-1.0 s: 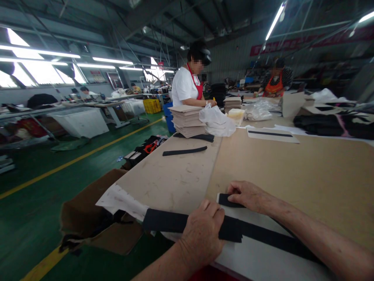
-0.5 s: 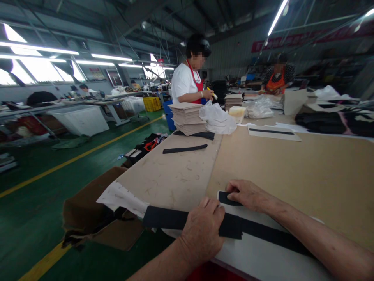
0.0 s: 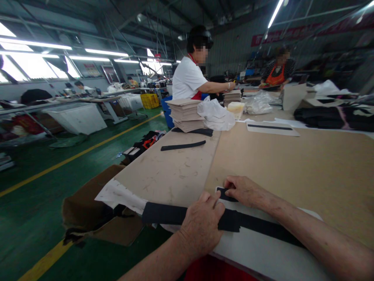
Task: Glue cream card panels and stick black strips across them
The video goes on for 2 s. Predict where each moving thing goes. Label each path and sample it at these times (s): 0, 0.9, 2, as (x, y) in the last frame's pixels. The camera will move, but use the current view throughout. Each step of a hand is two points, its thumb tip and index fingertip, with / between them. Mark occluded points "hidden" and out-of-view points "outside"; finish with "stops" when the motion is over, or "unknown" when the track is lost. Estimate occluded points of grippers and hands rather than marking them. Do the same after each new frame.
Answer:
bundle of black strips: (191, 217) (184, 214) (183, 213)
left hand: (220, 226)/(222, 212) (212, 218)/(222, 207) (211, 217)/(221, 205)

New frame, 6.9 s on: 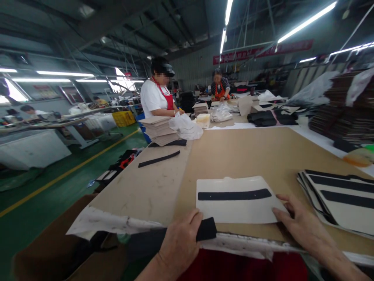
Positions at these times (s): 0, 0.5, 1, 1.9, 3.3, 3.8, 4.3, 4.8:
bundle of black strips: (169, 238) (182, 242) (201, 247) (213, 252) (220, 248) (215, 250) (154, 229) (175, 215)
black strip: hidden hidden hidden hidden (243, 262) (238, 222) (236, 199) (234, 184)

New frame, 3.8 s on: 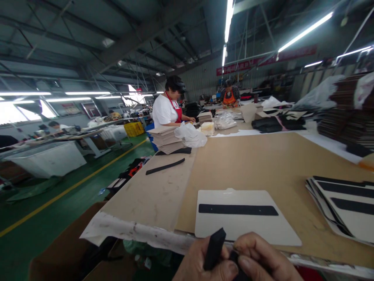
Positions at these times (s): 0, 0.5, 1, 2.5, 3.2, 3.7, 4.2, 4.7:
bundle of black strips: (214, 254) (159, 233) (179, 222) (176, 222) (173, 221) (173, 222) (172, 221) (180, 210)
black strip: (239, 228) (238, 205) (237, 191) (235, 192) (232, 194) stops
left hand: (240, 264)/(224, 272) (185, 232)/(194, 227) (204, 223)/(207, 208) (203, 223)/(207, 207) (198, 222)/(206, 205) (198, 223)/(206, 206) (199, 219)/(206, 204) (215, 207)/(213, 198)

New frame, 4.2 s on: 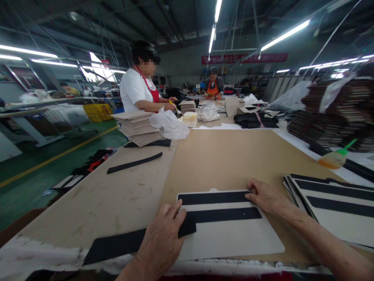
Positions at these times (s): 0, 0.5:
bundle of black strips: (140, 240) (152, 224)
left hand: (177, 232)/(186, 211) (197, 215)/(195, 203)
right hand: (250, 194)/(249, 192) (241, 203)/(220, 193)

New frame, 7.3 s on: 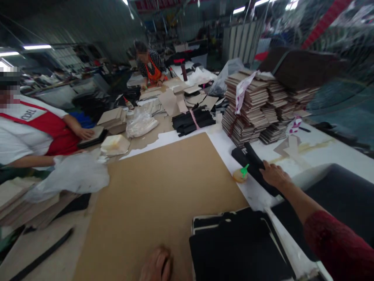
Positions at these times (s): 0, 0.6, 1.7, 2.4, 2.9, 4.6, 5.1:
bundle of black strips: (258, 168) (268, 171) stops
stack of black and cream panels: (237, 248) (234, 257) (238, 258) (236, 265) (236, 272) (241, 227) outside
left hand: (170, 252)/(170, 246) (190, 264)/(186, 243) (209, 263)/(201, 241) (208, 274)/(203, 247) unknown
right hand: (261, 168)/(264, 163) (271, 242)/(274, 225) (262, 242)/(262, 231) (265, 253)/(261, 234) (273, 271)/(266, 241) (256, 270)/(253, 239) unknown

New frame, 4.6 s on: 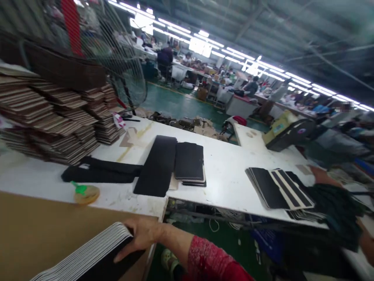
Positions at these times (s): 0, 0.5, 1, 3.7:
stack of black and cream panels: (88, 258) (198, 221) (250, 204) hidden

